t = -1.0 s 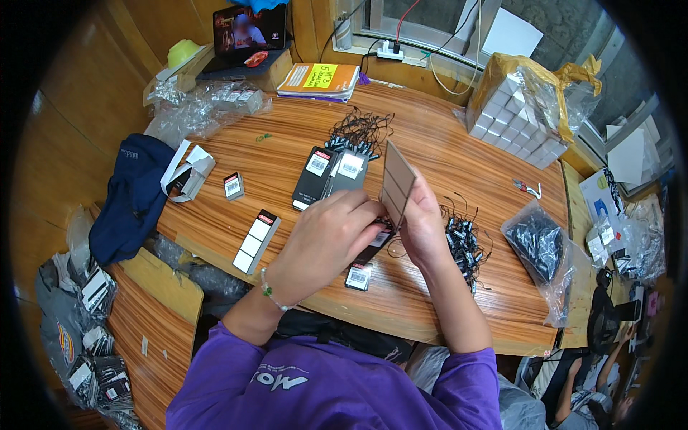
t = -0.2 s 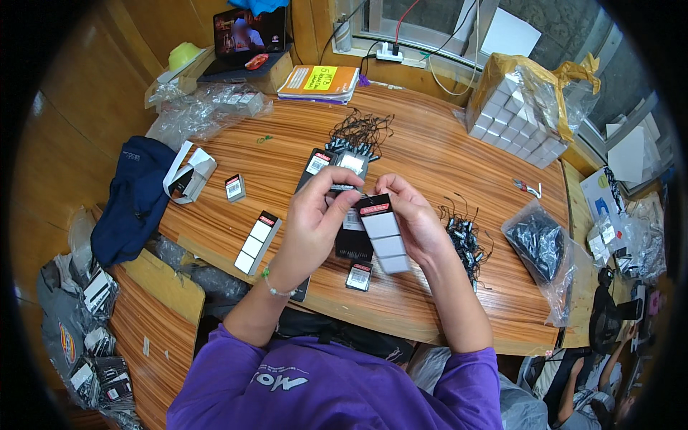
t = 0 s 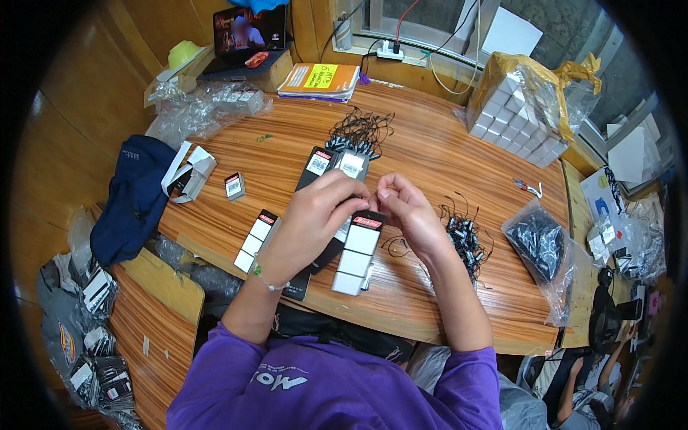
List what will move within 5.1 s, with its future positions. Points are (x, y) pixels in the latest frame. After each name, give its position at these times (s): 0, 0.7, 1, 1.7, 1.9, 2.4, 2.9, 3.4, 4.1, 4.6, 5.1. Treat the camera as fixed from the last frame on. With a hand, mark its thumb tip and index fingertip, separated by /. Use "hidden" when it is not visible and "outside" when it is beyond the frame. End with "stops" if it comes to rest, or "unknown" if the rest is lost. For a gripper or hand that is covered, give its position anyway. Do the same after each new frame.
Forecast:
black hang tag with barcode label: (333, 245) (346, 244) (351, 201) (374, 236) (374, 231) (367, 228) (355, 255) (387, 211) (389, 220) (384, 241) (321, 188)
white size sticker strip: (358, 253) (396, 224) (379, 211) hidden hidden hidden hidden hidden hidden hidden hidden
black string with plastic seal: (375, 197) (380, 197) (382, 197) (376, 201) (374, 199) (373, 201) (366, 220) (396, 172) (411, 166) (421, 165) (361, 138)
left hand: (361, 203)/(364, 196) (370, 214)/(373, 203) (369, 212)/(370, 196) (370, 202)/(368, 197) (367, 197)/(365, 191) (368, 197)/(369, 193) (359, 213)/(361, 206) (393, 217)/(381, 191) (389, 207)/(389, 194) (395, 221)/(398, 205) (330, 167)/(332, 155)
right hand: (382, 187)/(378, 190) (402, 190)/(402, 183) (398, 183)/(397, 179) (375, 206)/(379, 197) (378, 203)/(384, 195) (376, 204)/(382, 197) (368, 223)/(374, 216) (400, 178)/(389, 184) (408, 175)/(398, 169) (419, 171)/(409, 163) (406, 96)/(397, 94)

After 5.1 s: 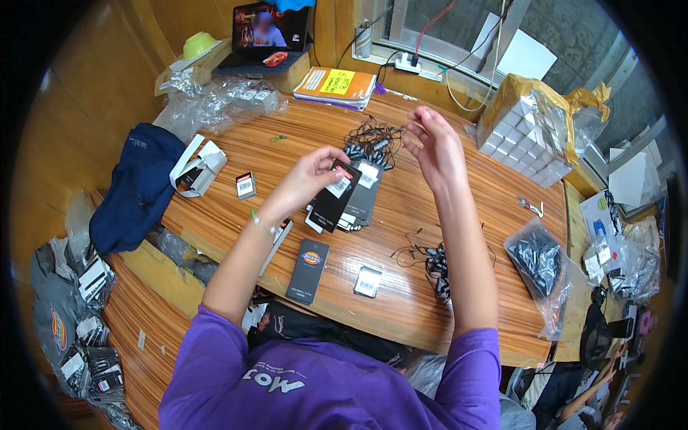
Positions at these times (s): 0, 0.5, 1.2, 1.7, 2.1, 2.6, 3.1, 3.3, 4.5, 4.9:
black string with plastic seal: (378, 148) (366, 135) hidden hidden hidden hidden hidden hidden hidden hidden
black hang tag with barcode label: (307, 271) (307, 271) (307, 271) (307, 271) (307, 271) (307, 271) (307, 271) (307, 271) (346, 277) (370, 286)
left hand: (345, 175)/(348, 163) (338, 166)/(336, 148) (165, 350)/(186, 360) (225, 319)/(262, 309) (253, 316)/(284, 303) (253, 314)/(282, 300) (277, 266)/(301, 257) (304, 259)/(317, 249) (344, 268)/(349, 247) (360, 277)/(364, 262)
right hand: (426, 112)/(417, 109) (394, 93)/(388, 92) (329, 191)/(317, 182) (226, 369)/(227, 368) (212, 333)/(212, 331) (209, 332)/(210, 329) outside outside/(173, 424) (358, 268)/(369, 258) (433, 253)/(436, 251)

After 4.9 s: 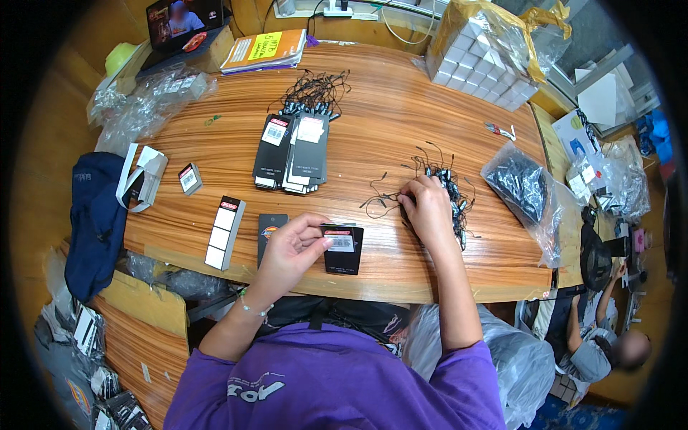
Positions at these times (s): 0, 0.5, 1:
black hang tag with barcode label: (343, 248) (359, 213) (305, 160)
black string with plastic seal: hidden (422, 145) (309, 125)
left hand: (328, 242)/(329, 225) (351, 207)/(356, 197) (289, 145)/(291, 137)
right hand: (404, 196)/(408, 193) (426, 133)/(424, 138) (313, 111)/(307, 95)

